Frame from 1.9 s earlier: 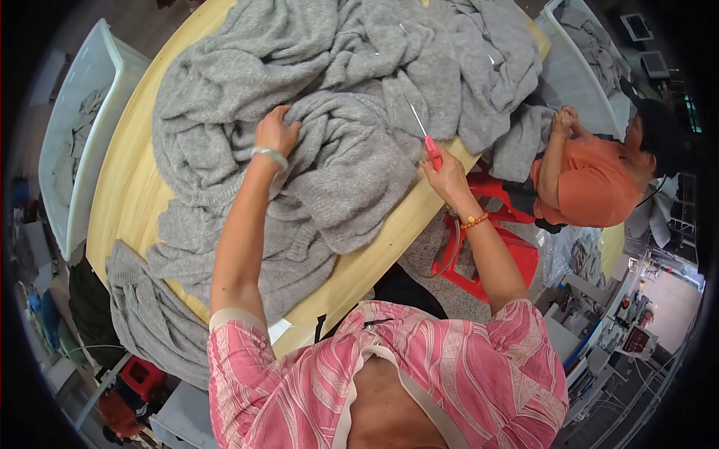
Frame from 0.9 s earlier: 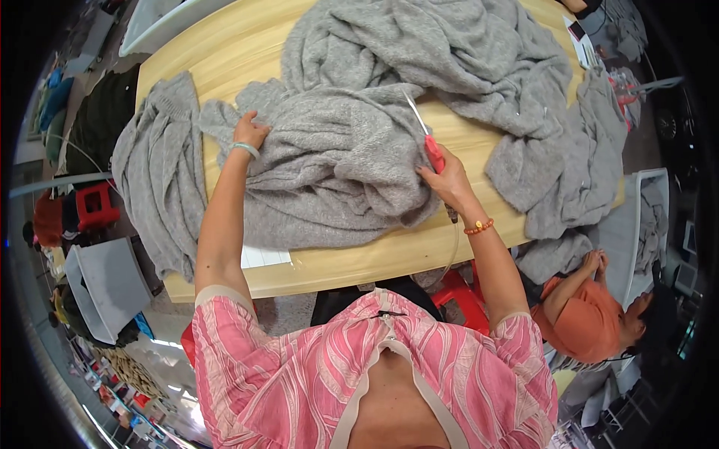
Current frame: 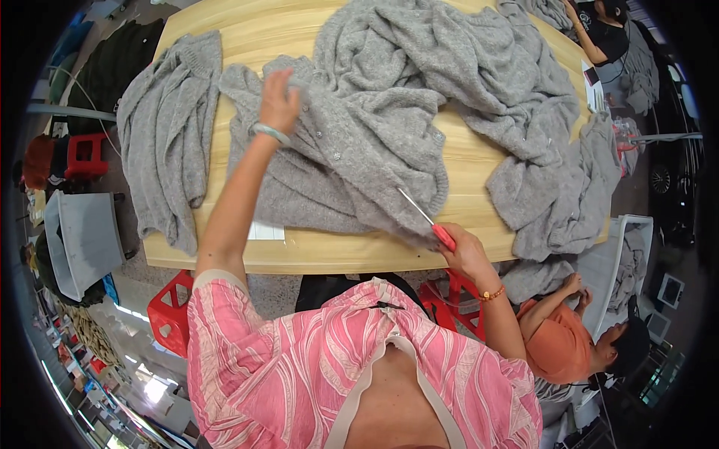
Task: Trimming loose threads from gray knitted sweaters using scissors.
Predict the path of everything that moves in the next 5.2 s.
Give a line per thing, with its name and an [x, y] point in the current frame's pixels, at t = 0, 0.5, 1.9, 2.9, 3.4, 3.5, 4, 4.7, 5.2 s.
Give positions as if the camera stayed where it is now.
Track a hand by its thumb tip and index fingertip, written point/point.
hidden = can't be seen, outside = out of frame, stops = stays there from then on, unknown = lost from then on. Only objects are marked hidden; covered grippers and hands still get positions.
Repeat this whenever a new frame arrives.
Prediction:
red-handled air blow gun: [442, 235] [406, 206] [380, 183] [326, 108] [531, 196] [541, 205] [451, 184] [377, 124] [350, 104]
gray knitted sweater: [371, 146] [360, 143] [355, 147] [327, 113] [383, 119] [390, 123] [371, 127] [356, 108] [350, 91]
left hand: [294, 90]/[292, 68] [352, 151]/[346, 118] [334, 160]/[339, 142] [282, 137]/[287, 111] [317, 111]/[329, 85] [310, 113]/[320, 95] [323, 148]/[329, 136] [312, 74]/[314, 76] [314, 75]/[317, 77]
right hand: [441, 248]/[439, 229] [403, 217]/[406, 198] [381, 198]/[389, 187] [317, 137]/[319, 98] [489, 213]/[503, 179] [502, 218]/[519, 187] [446, 201]/[446, 171] [371, 133]/[380, 118] [348, 111]/[363, 107]

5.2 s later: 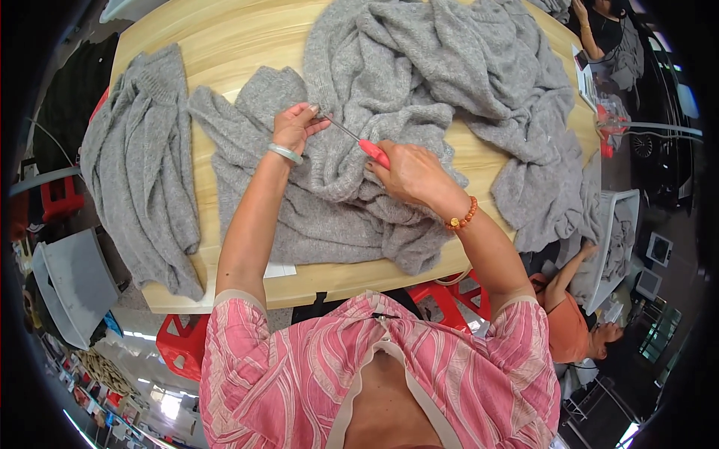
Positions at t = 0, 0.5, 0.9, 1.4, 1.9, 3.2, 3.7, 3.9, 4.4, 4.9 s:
red-handled air blow gun: [372, 152] [375, 142] [441, 176] [528, 206] [552, 242] [511, 294] [541, 248] [491, 226] [425, 179] [517, 184]
gray knitted sweater: [365, 129] [363, 123] [378, 140] [447, 167] [461, 202] [478, 169] [145, 296] [102, 368] [103, 193] [130, 143]
left hand: [315, 105]/[317, 106] [315, 104]/[320, 104] [308, 156]/[322, 125] [367, 127]/[379, 104] [404, 193]/[439, 172] [461, 270]/[469, 223] unknown
right hand: [372, 163]/[386, 153] [375, 156]/[387, 145] [432, 194]/[433, 164] [506, 220]/[513, 186] [535, 253]/[542, 228] [501, 313]/[508, 291] [525, 260]/[531, 236] [478, 242]/[477, 211] [412, 194]/[411, 166] [506, 188]/[513, 181]

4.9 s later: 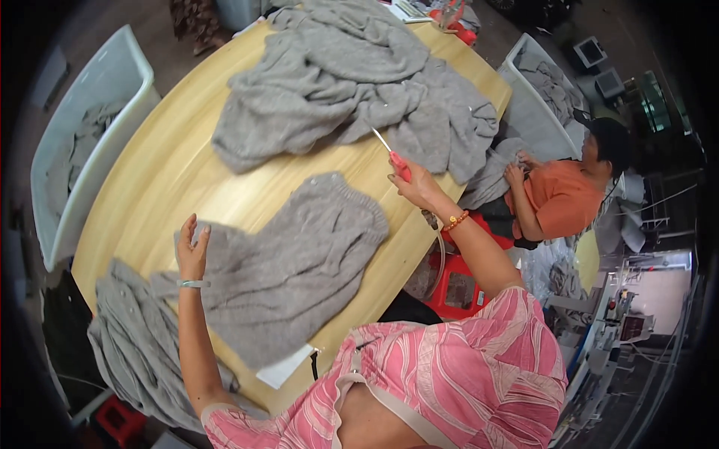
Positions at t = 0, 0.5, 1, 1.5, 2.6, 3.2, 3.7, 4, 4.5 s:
red-handled air blow gun: [399, 164] [430, 48] [364, 46] [348, 111] [348, 240] [437, 287] [431, 281] [424, 297] [431, 284]
gray knitted sweater: [348, 45] [356, 36] [325, 39] [256, 129] [252, 216] [261, 277] [279, 263] [274, 259] [284, 266]
gray knitted sweater: [281, 112] [280, 109] [269, 137] [318, 239] [366, 328] stops
left hand: [205, 228]/[193, 214] [291, 76]/[256, 81] [295, 95]/[263, 90] [266, 164]/[238, 159] [279, 220]/[271, 213] [90, 378]/[100, 379] [329, 322]/[318, 309] [354, 308]/[343, 286] [378, 284]/[366, 263]
right hand: [392, 177]/[395, 164] [423, 48]/[424, 46] [361, 52]/[363, 55] [345, 119]/[335, 117] [357, 256]/[347, 238] [442, 308]/[427, 299] [431, 291]/[422, 278] [426, 306]/[418, 292] [438, 291]/[438, 281]

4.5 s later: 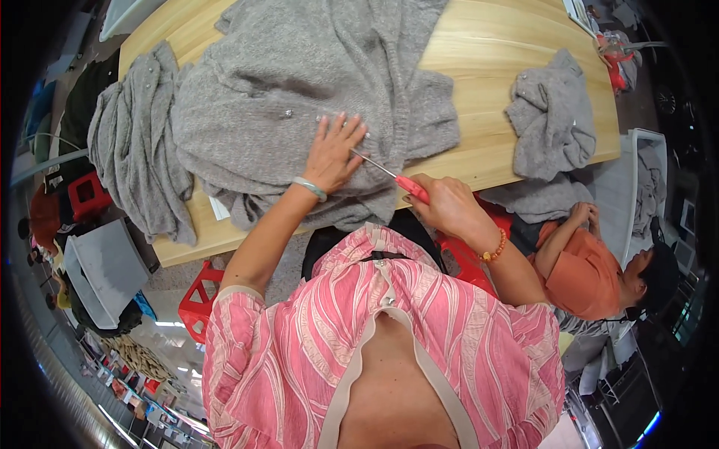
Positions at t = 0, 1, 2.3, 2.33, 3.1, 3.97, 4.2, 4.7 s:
red-handled air blow gun: [410, 186] [513, 146] [487, 104] [484, 99] [487, 112] [429, 173] [471, 150] [533, 117]
gray knitted sweater: [303, 107] [297, 86] [299, 82] [293, 84] [307, 100] [270, 84] [361, 137] [648, 90]
left hand: [363, 154]/[366, 126] [421, 23]/[413, 20] [406, 24]/[381, 9] [401, 24]/[379, 12] [331, 55]/[329, 48] [88, 198]/[69, 173] [620, 421]/[630, 423] [677, 157]/[686, 155]
right hand: [412, 198]/[420, 191] [508, 151]/[510, 136] [489, 111]/[490, 105] [486, 106]/[488, 101] [482, 120]/[479, 104] [434, 186]/[420, 166] [475, 128]/[468, 83] unknown

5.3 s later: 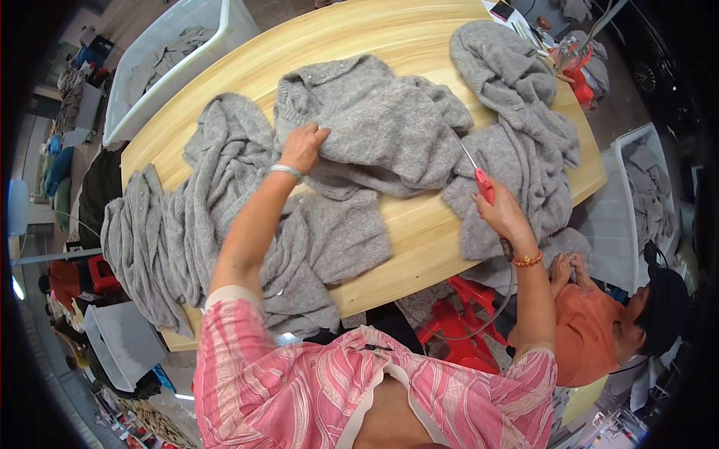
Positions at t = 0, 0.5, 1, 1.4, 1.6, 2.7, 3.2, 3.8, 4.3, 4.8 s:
red-handled air blow gun: [483, 184] [362, 214] [286, 211] [344, 271] [310, 274] [274, 284] [195, 278] [219, 298] [272, 274] [230, 306]
gray knitted sweater: [371, 126] [264, 260] [253, 262] [224, 280] [232, 274] [224, 273] [212, 266] [224, 265] [221, 278] [183, 300]
left hand: [316, 141]/[328, 132] [191, 324]/[192, 306] [202, 227]/[199, 211] [154, 310]/[151, 297] [187, 310]/[177, 291] [244, 287]/[239, 264] [243, 284]/[237, 262] [199, 243]/[201, 234] [195, 293]/[189, 278] [134, 271]/[134, 261]
right hand: [477, 194]/[481, 184] [356, 231]/[355, 202] [286, 231]/[289, 205] [339, 285]/[338, 261] [308, 283]/[302, 260] [272, 296]/[271, 273] [201, 289]/[196, 273] [221, 309]/[219, 290] [269, 287]/[268, 264] [234, 307]/[217, 289]

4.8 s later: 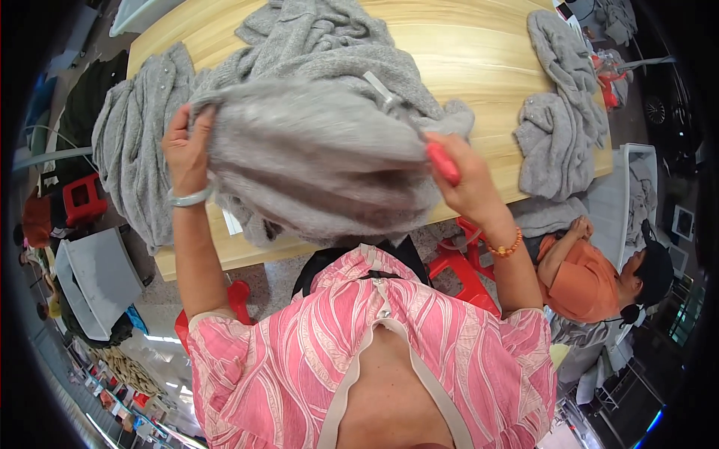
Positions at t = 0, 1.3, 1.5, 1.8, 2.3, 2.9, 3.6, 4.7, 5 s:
red-handled air blow gun: [440, 159] [354, 135] [348, 165] [368, 159] [365, 186] [556, 126] [622, 111] [592, 58] [602, 74]
gray knitted sweater: [320, 157] [323, 144] [327, 139] [346, 123] [408, 106] [639, 104] [609, 85] [588, 102] [594, 114]
gray knitted sweater: hidden hidden [523, 17] [523, 17] [523, 17] [523, 17] [555, 8] [417, 0] [417, 5]
left hand: [209, 114]/[211, 100] [270, 110]/[263, 96] [259, 115]/[251, 103] [230, 138]/[198, 123] [300, 101]/[304, 88] [624, 136]/[640, 130] [524, 23]/[528, 12] [426, 56]/[411, 30] [426, 64]/[411, 36]
right hand: [439, 164]/[432, 133] [360, 147]/[363, 136] [367, 173]/[363, 155] [387, 176]/[383, 160] [383, 194]/[384, 185] [643, 142]/[650, 137] [618, 108]/[620, 104] [595, 53]/[590, 52] [606, 72]/[602, 70]

